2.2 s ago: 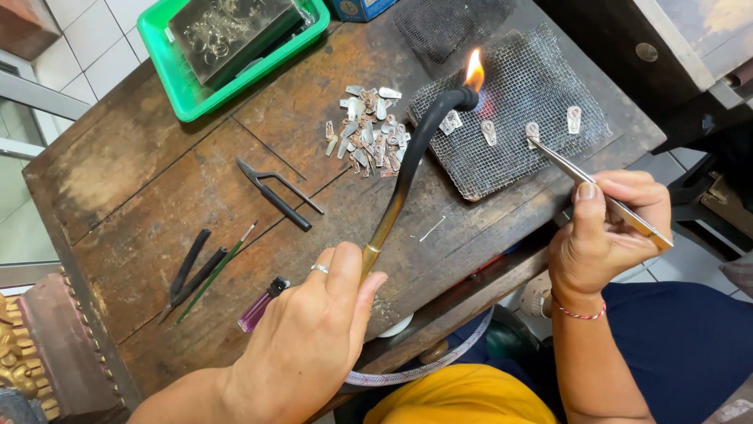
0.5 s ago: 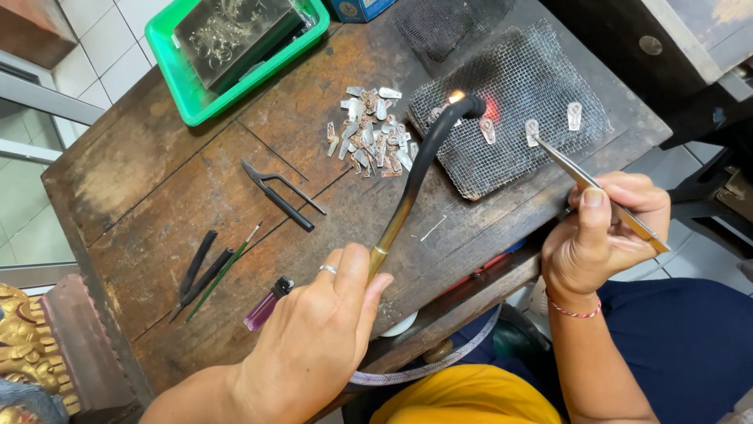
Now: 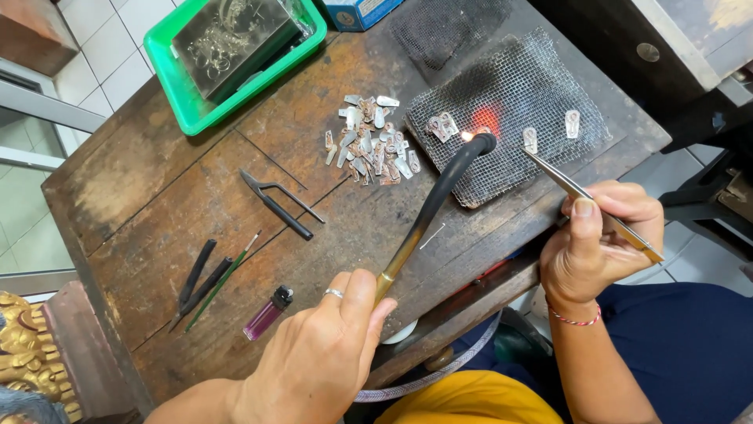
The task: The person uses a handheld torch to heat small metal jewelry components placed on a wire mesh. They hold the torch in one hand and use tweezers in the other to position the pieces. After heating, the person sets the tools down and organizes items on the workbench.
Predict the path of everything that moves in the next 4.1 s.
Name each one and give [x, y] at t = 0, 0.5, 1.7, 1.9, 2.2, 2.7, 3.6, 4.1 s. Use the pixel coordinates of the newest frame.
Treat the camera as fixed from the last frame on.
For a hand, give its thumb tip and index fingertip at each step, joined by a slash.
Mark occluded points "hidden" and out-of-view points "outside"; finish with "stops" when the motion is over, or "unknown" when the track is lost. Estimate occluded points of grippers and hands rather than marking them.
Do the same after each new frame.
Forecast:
gas torch with curved neck: [420, 227] [400, 215] [410, 224] [416, 225] [420, 227] [419, 226] [422, 232] [418, 227]
metal tweezers: [593, 205] [590, 202] [582, 202] [580, 202] [579, 202] [576, 200] [601, 197] [599, 197]
left hand: [392, 310]/[363, 303] [386, 296]/[358, 287] [388, 303]/[361, 295] [391, 307]/[362, 300] stops
right hand: [586, 200]/[600, 205] [582, 194]/[597, 202] [574, 194]/[587, 203] [570, 193]/[585, 201] [569, 192]/[584, 200] [565, 190]/[580, 200] [595, 192]/[613, 200] [592, 193]/[610, 201]

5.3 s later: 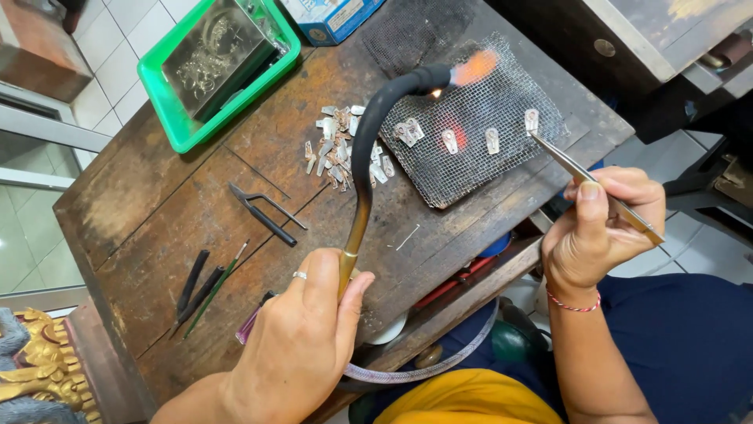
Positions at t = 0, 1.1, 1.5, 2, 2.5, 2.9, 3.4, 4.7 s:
gas torch with curved neck: [362, 206] [407, 221] [398, 213] [394, 212] [400, 215] [405, 216] [411, 222] [409, 224]
metal tweezers: [597, 188] [583, 191] stops
left hand: [369, 286]/[340, 268] [381, 304]/[359, 292] [379, 293]/[354, 286] [375, 291]/[351, 284] [380, 296]/[353, 290] [384, 294]/[360, 288] [384, 304]/[361, 293] [386, 307]/[359, 300]
right hand: [591, 183]/[604, 191] [578, 187]/[593, 194] stops

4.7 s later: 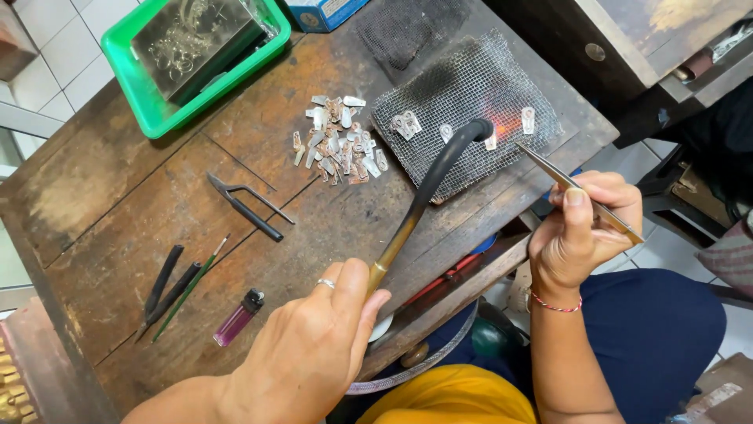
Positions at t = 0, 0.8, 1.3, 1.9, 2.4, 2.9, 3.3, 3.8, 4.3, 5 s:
metal tweezers: [579, 192] [578, 192] [575, 194] [570, 193] [569, 194] [571, 193] [590, 190] stops
right hand: [576, 190]/[587, 196] [575, 191]/[587, 196] [571, 194]/[584, 198] [566, 190]/[576, 195] [561, 189]/[574, 194] [566, 191]/[580, 195] [589, 187]/[597, 196] stops

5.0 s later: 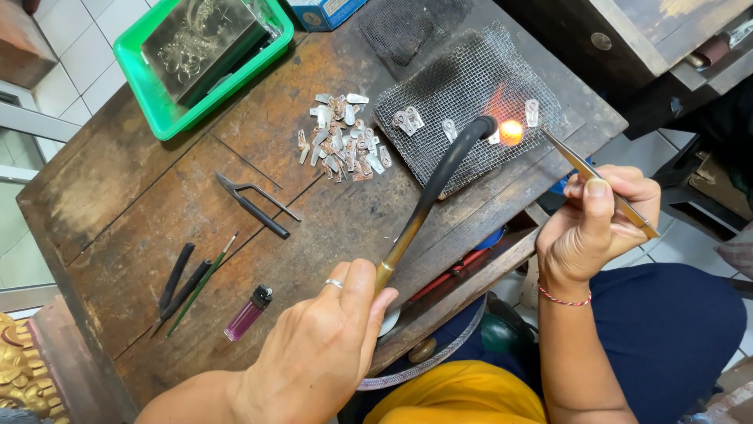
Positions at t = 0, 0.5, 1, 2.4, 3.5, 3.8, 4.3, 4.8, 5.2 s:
gas torch with curved neck: [416, 218] [414, 215] [403, 186] [451, 204] [444, 195] [435, 185] [445, 202] [428, 187] [436, 197]
metal tweezers: [600, 183] [599, 183] [604, 181] [624, 172] [622, 173] [619, 171] stops
left hand: [392, 301]/[366, 292] [391, 296]/[367, 290] [394, 269]/[368, 259] [419, 284]/[395, 275] [418, 275]/[391, 266] [414, 266]/[386, 257] [416, 279]/[396, 266] [408, 262]/[380, 256] [413, 271]/[385, 262]
right hand: [599, 179]/[607, 190] [597, 179]/[606, 187] [603, 177]/[611, 185] [626, 172]/[635, 179] [619, 171]/[631, 180] [618, 170]/[630, 179] [615, 169]/[623, 179] [613, 167]/[623, 176] [614, 165]/[620, 171]

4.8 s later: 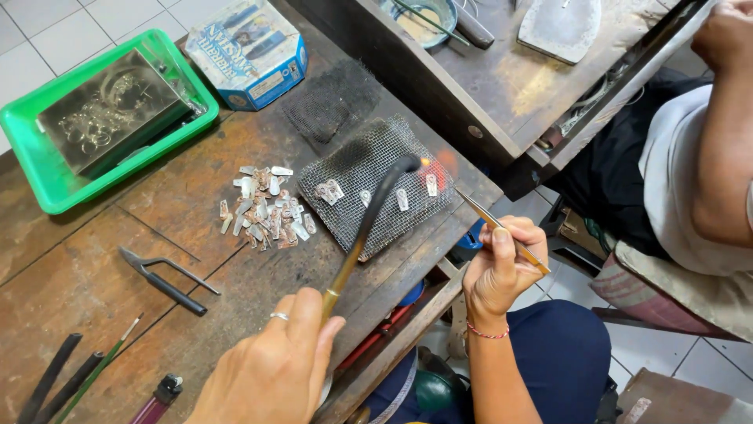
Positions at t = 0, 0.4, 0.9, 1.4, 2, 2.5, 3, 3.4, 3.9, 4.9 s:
gas torch with curved neck: [354, 253] [362, 262] [347, 251] [373, 264] [372, 261] [377, 267] [377, 266] [377, 267] [377, 265] [377, 258]
left hand: [339, 327]/[311, 324] [344, 336]/[317, 330] [338, 332]/[312, 322] [353, 343]/[326, 335] [354, 342]/[326, 336] [355, 345]/[330, 336] [354, 345]/[328, 338] [355, 344]/[329, 337] [356, 344]/[328, 338] [357, 334]/[333, 327]

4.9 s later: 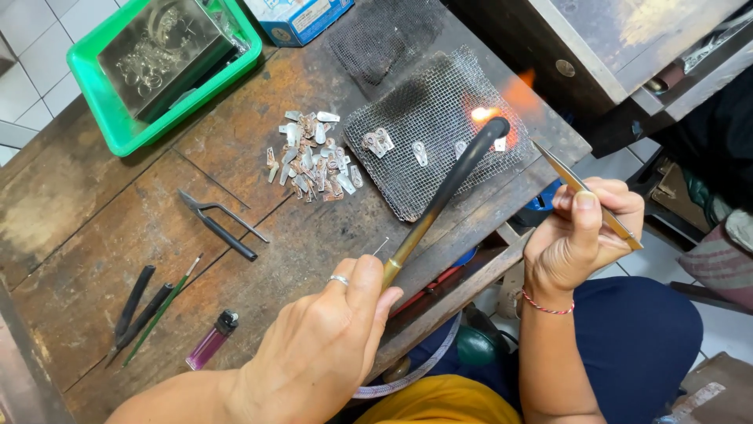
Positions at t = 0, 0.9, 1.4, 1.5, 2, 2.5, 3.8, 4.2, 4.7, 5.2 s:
gas torch with curved neck: [425, 220] [400, 199] [330, 216] [309, 231] [301, 241] [290, 239] [294, 238] [288, 234] [290, 236] [280, 242]
metal tweezers: [586, 194] [586, 195] [547, 270] [502, 296] [436, 302] [535, 206] [541, 187] [530, 196] [438, 200] [382, 237]
small silver jewelry piece: [460, 151] [460, 151] [460, 151] [460, 151] [460, 151] [460, 151] [460, 151] [460, 151] [387, 161] [379, 170]
left hand: [397, 299]/[372, 289] [389, 281]/[361, 262] [329, 319]/[297, 309] [311, 332]/[280, 323] [300, 342]/[265, 339] [297, 337]/[269, 324] [300, 330]/[273, 314] [294, 326]/[267, 315] [298, 327]/[263, 321] [294, 332]/[269, 321]
right hand: [587, 193]/[595, 201] [584, 193]/[592, 201] [527, 262]/[545, 260] [480, 287]/[491, 285] [428, 294]/[429, 300] [531, 194]/[536, 200] [529, 173]/[535, 178] [516, 181]/[524, 188] [420, 187]/[430, 191] [414, 261]/[380, 255]

